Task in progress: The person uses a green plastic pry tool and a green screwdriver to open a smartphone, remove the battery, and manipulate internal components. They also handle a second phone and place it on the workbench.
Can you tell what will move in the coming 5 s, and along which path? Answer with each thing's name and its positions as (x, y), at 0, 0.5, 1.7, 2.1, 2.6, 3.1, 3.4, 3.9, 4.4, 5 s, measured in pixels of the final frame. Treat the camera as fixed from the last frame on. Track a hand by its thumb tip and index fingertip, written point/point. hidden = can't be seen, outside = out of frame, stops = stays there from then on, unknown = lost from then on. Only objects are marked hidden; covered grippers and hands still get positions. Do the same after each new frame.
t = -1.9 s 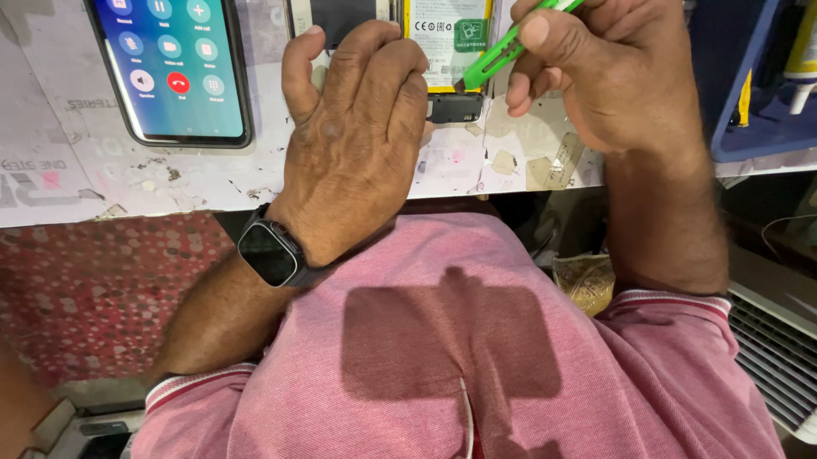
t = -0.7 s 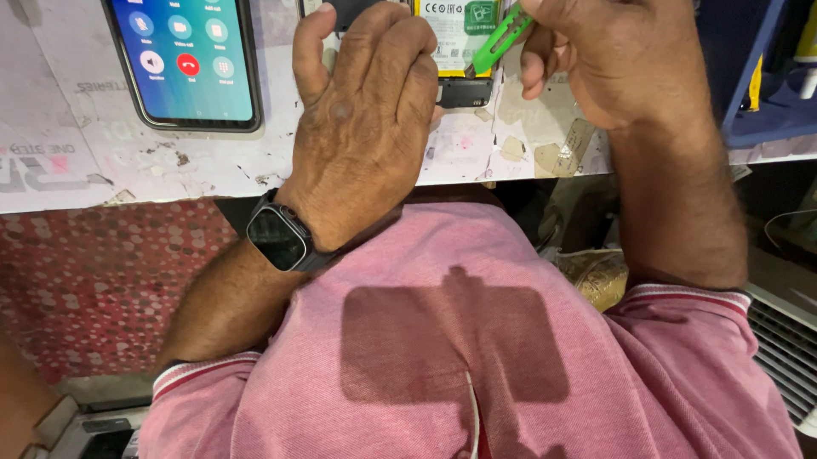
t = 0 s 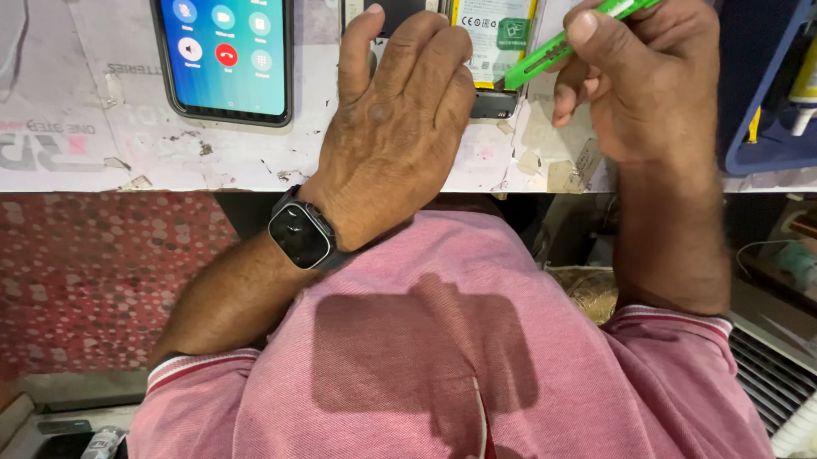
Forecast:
green plastic utility knife: (571, 38) (687, 94) (583, 50) stops
metallic green screwdriver: hidden (639, 46) (653, 109) (618, 111) (618, 105) (618, 110) (594, 111) (565, 110) (579, 115) (564, 121)
left hand: (446, 102)/(452, 83) (436, 106)/(449, 72) (439, 107)/(460, 79) (440, 100)/(456, 74) (443, 93)/(462, 70) (444, 90)/(463, 68) (445, 94)/(464, 72) (442, 97)/(458, 77) stops
right hand: (585, 21)/(577, 46) (620, 78)/(652, 47) (628, 104)/(717, 48) (609, 111)/(725, 101) (601, 116)/(715, 89) (603, 121)/(719, 100) (588, 136)/(653, 120) (565, 143)/(602, 109) (590, 140)/(628, 117) (589, 158)/(600, 136)

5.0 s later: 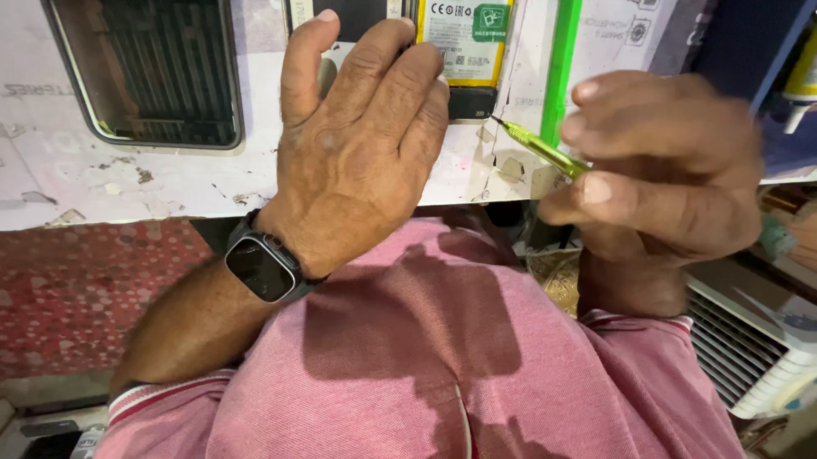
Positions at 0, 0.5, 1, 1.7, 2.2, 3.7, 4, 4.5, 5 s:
metallic green screwdriver: (549, 152) (551, 165) (569, 200) (582, 171) (557, 136) (574, 119) (573, 113) (562, 116) (634, 62)
left hand: (413, 114)/(430, 90) (435, 126)/(445, 93) (449, 153)/(467, 118) (436, 130)/(456, 99) (428, 101)/(444, 62) (426, 103)/(443, 68) (426, 103)/(445, 70) (423, 107)/(441, 76) (464, 117)/(484, 83)
right hand: (577, 192)/(590, 172) (578, 172)/(569, 184) (588, 206)/(596, 215) (586, 169)/(619, 173) (560, 151)/(592, 141) (558, 115)/(617, 80) (571, 129)/(633, 97) (579, 127)/(637, 96) (655, 44)/(769, 1)

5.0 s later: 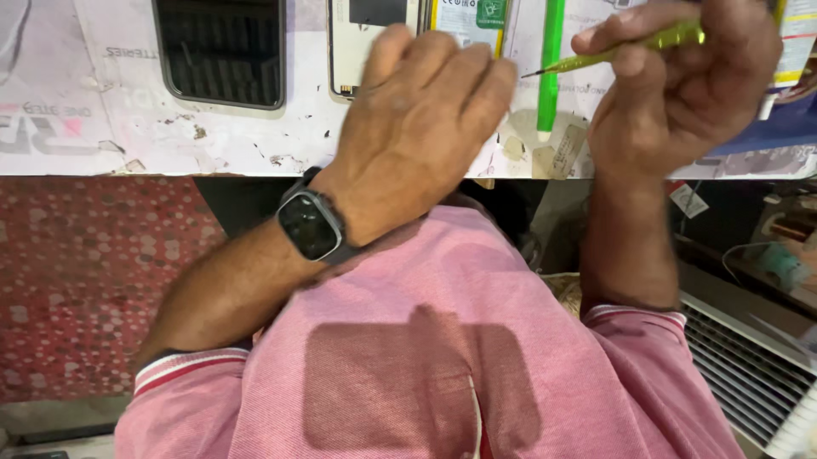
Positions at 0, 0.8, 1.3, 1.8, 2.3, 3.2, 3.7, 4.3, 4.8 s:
metallic green screwdriver: (615, 52) (653, 35) (640, 47) (586, 63) (564, 39) (512, 12) (584, 12) (491, 74) (493, 65)
left hand: (474, 101)/(492, 70) (516, 101)/(547, 60) (424, 29)/outside (429, 80)/(444, 50) (439, 74)/(459, 46) (447, 84)/(457, 65) (449, 75)/(461, 54) (439, 71)/(465, 42) (439, 76)/(478, 22)
right hand: (632, 39)/outside (664, 39)/outside (657, 44)/outside (601, 64)/(660, 20) (573, 33)/outside outside outside (475, 113)/(491, 60) (486, 103)/(500, 68)

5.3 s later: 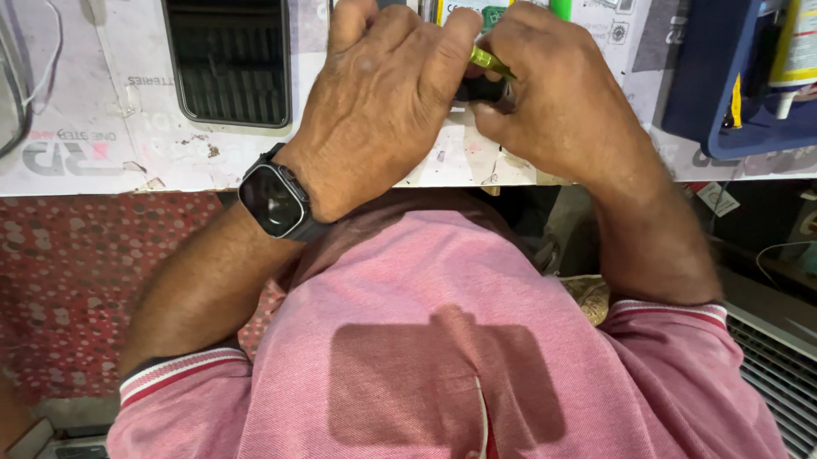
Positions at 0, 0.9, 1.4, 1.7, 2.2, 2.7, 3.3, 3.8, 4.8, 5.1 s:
green plastic utility knife: (560, 8) (560, 8) (560, 8) (560, 8) (560, 8) (560, 38) stops
metallic green screwdriver: (492, 61) (502, 79) (506, 79) (509, 77) hidden hidden (609, 51) (559, 80) (496, 99) (480, 96)
left hand: (438, 72)/(460, 16) (429, 67)/(455, 26) (424, 72)/(433, 52) (432, 83)/(430, 75) (421, 85)/(434, 73) (424, 83)/(428, 80) (421, 86)/(426, 74) (425, 83)/(433, 69) (424, 85)/(430, 62) (425, 90)/(430, 64)
right hand: (482, 107)/(503, 79) (488, 111)/(501, 70) (490, 111)/(504, 72) (492, 105)/(504, 71) (618, 35)/(622, 42) (566, 53)/(590, 7) (578, 52)/(589, 41) (549, 80)/(649, 51) (491, 141)/(524, 110) (495, 140)/(506, 120)

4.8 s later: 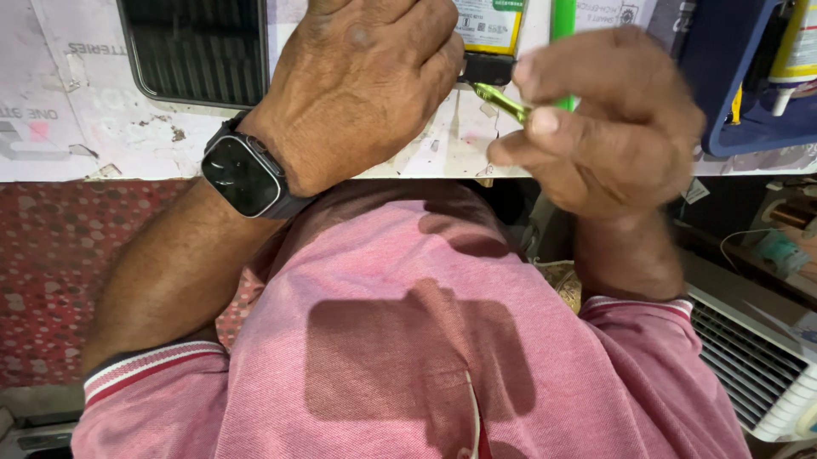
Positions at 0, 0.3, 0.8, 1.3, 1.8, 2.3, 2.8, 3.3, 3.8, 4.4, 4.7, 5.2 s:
metallic green screwdriver: (507, 103) (489, 98) (501, 92) (510, 98) (525, 103) (597, 78) (591, 64) (619, 42) (517, 25) outside (524, 4) (506, 2)
small black phone speaker cover: (485, 69) (485, 69) (485, 69) (485, 69) (486, 74) (485, 75) outside outside outside (472, 13) (466, 6) outside
left hand: (424, 79)/(432, 55) (425, 85)/(431, 57) (431, 83)/(434, 57) (430, 75)/(441, 49) (431, 78)/(433, 64) (426, 74)/(421, 67) outside (371, 20)/(382, 8) (376, 27)/(369, 25) (379, 31)/(369, 25) (387, 23)/(381, 21) outside
right hand: (498, 146)/(539, 118) (502, 146)/(517, 126) (512, 124)/(531, 117) (514, 95)/(528, 92) (532, 110)/(572, 81) (600, 76)/(689, 35) (589, 56)/(660, 23) (618, 25)/outside (485, 21)/outside (444, 67)/outside (452, 37)/outside (447, 31)/outside

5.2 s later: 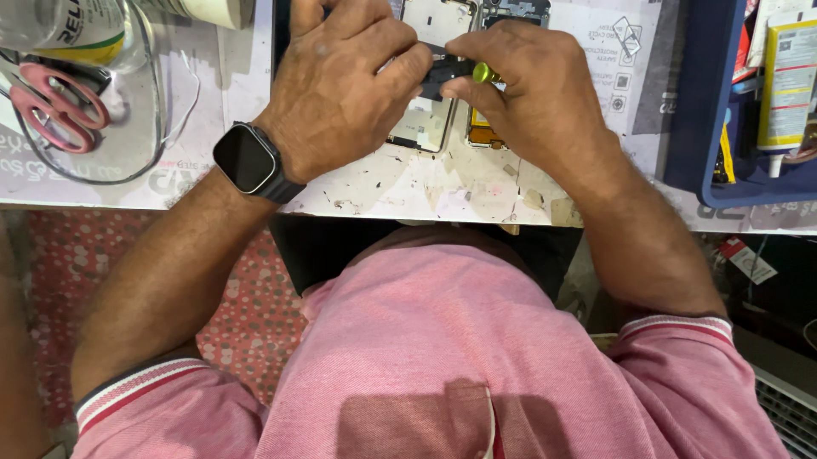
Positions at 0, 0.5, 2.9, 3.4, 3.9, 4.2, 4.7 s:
metallic green screwdriver: (485, 74) (493, 57) hidden hidden hidden (578, 106) (565, 87)
small black phone speaker cover: (449, 69) (440, 63) (418, 44) hidden hidden hidden hidden
left hand: (403, 75)/(414, 59) (407, 81)/(406, 51) (359, 32)/(369, 37) unknown
right hand: (446, 96)/(461, 52) (468, 72)/(474, 45) (605, 12)/(593, 27) (623, 16)/(634, 31) (684, 37)/(717, 35) (573, 117)/(584, 75) (531, 119)/(555, 70)

